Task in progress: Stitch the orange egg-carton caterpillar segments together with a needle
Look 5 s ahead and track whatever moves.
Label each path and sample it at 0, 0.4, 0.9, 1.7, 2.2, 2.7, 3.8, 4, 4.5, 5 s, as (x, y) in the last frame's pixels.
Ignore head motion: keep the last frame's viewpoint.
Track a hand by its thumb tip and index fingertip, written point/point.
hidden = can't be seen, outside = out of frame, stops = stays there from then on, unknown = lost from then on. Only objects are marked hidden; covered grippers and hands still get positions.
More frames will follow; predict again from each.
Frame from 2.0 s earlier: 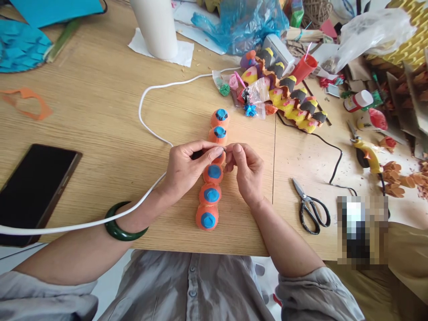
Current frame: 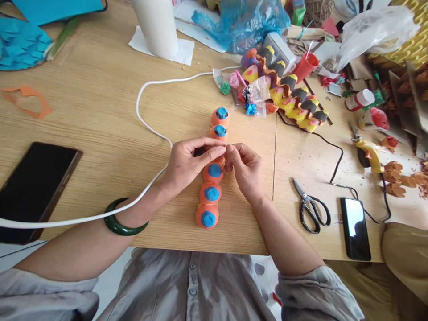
left hand: (225, 148)/(226, 148) (225, 149)/(226, 149) (213, 137)/(220, 138) (224, 148)/(224, 153) (214, 137)/(222, 148) (221, 144)/(225, 148) (216, 139)/(222, 143) (221, 144)/(223, 146) (225, 150)/(225, 144) (223, 150)/(224, 145)

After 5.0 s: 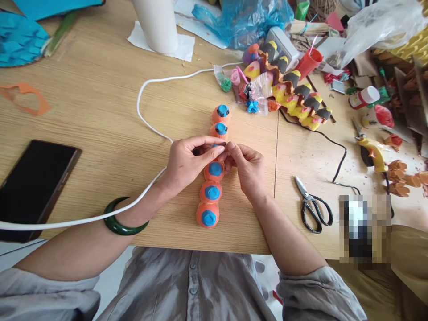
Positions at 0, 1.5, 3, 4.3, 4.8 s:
left hand: (224, 148)/(224, 143) (225, 149)/(227, 149) (223, 145)/(221, 155) (220, 140)/(217, 157) (226, 148)/(225, 150)
right hand: (228, 138)/(222, 160) (226, 141)/(228, 148) stops

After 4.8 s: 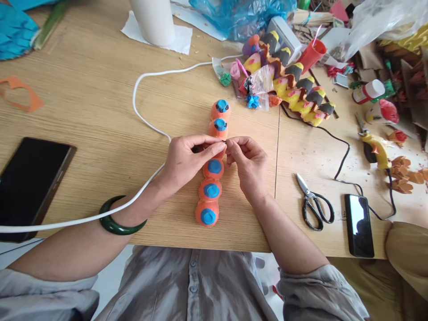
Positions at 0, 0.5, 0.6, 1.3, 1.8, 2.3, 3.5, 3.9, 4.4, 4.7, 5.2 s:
thin black clay strip: (225, 142) (224, 142) (223, 142) (224, 141) (224, 143) (222, 144) (222, 143) (225, 140) (226, 133) stops
left hand: (225, 144)/(224, 146) (223, 145)/(226, 146) (223, 147)/(225, 147) (223, 143)/(223, 144) (221, 145)/(221, 146) (221, 142)/(220, 146) (220, 142)/(220, 145) (214, 138)/(221, 136) (204, 126)/(209, 121) (211, 124)/(217, 117) (215, 127)/(223, 116)
right hand: (226, 136)/(228, 145) (227, 136)/(228, 143) (224, 136)/(227, 146) (225, 136)/(228, 147) (226, 137)/(226, 144) (221, 139)/(224, 149) (220, 139)/(223, 147) (224, 137)/(226, 145) (226, 130)/(228, 139) (224, 128)/(225, 139) (223, 128)/(222, 138)

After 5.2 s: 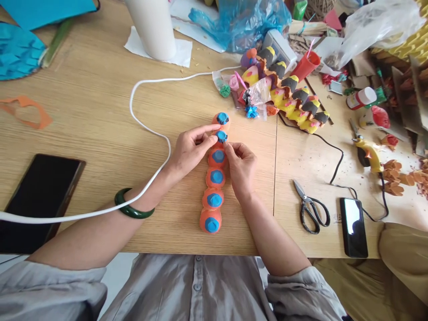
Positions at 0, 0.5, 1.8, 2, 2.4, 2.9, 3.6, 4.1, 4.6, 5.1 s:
left hand: (215, 139)/(223, 128) (219, 141)/(224, 129) (219, 141)/(222, 128) (221, 143)/(223, 128) (221, 142)/(223, 132) (218, 137)/(221, 128) (221, 140)/(220, 130) (206, 127)/(212, 123) (200, 150)/(203, 140) (186, 201)/(188, 185)
right hand: (224, 140)/(222, 149) (224, 140)/(223, 149) (232, 148)/(225, 147) (231, 149)/(223, 147) (231, 150)/(225, 148) (228, 151)/(223, 149) (228, 153)/(222, 149) (234, 143)/(227, 147) stops

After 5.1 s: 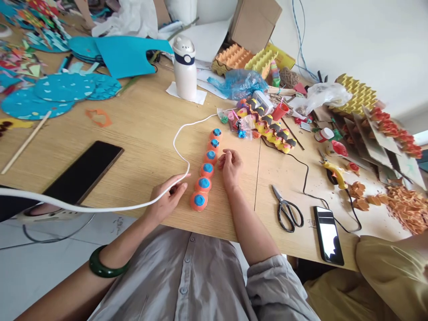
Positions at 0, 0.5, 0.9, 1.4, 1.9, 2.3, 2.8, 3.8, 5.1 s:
left hand: (188, 183)/(190, 176) (186, 183)/(188, 178) (185, 184)/(189, 179) (205, 206)/(199, 180) (203, 201)/(202, 179) (198, 191)/(199, 179) (188, 157)/(202, 154) (206, 176)/(205, 189) (208, 179)/(204, 192)
right hand: (227, 149)/(223, 152) (225, 150)/(221, 153) (225, 150)/(220, 153) (225, 149)/(221, 153) (225, 150)/(221, 154) (228, 149)/(224, 153) (208, 166)/(204, 164) (206, 184)/(203, 183) (207, 188)/(204, 187)

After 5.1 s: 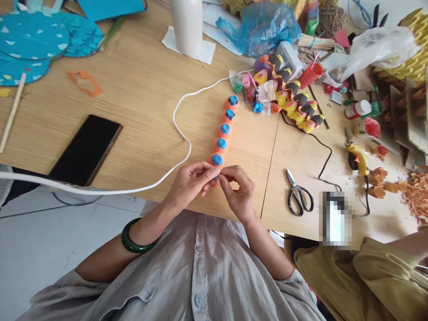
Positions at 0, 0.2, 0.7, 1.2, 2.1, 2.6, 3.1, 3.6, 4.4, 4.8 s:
thin black clay strip: (219, 174) (219, 173) (224, 164) (231, 166) (225, 170) (219, 171) (222, 168) (222, 166) (218, 171) (218, 170)
left hand: (221, 167)/(216, 180) (221, 168)/(216, 178) (209, 161)/(211, 164) (201, 166)/(203, 166) (216, 172)/(219, 169) (219, 171)/(219, 173) (209, 166)/(216, 167) (208, 168)/(215, 164) (216, 170)/(216, 173) (215, 170)/(215, 173)
right hand: (219, 175)/(216, 175) (217, 176)/(215, 175) (227, 165)/(223, 165) (232, 160)/(227, 173) (228, 164)/(222, 178) (222, 167)/(218, 182) (225, 165)/(220, 175) (225, 164)/(221, 174) (221, 166)/(215, 182) (222, 169)/(218, 178)

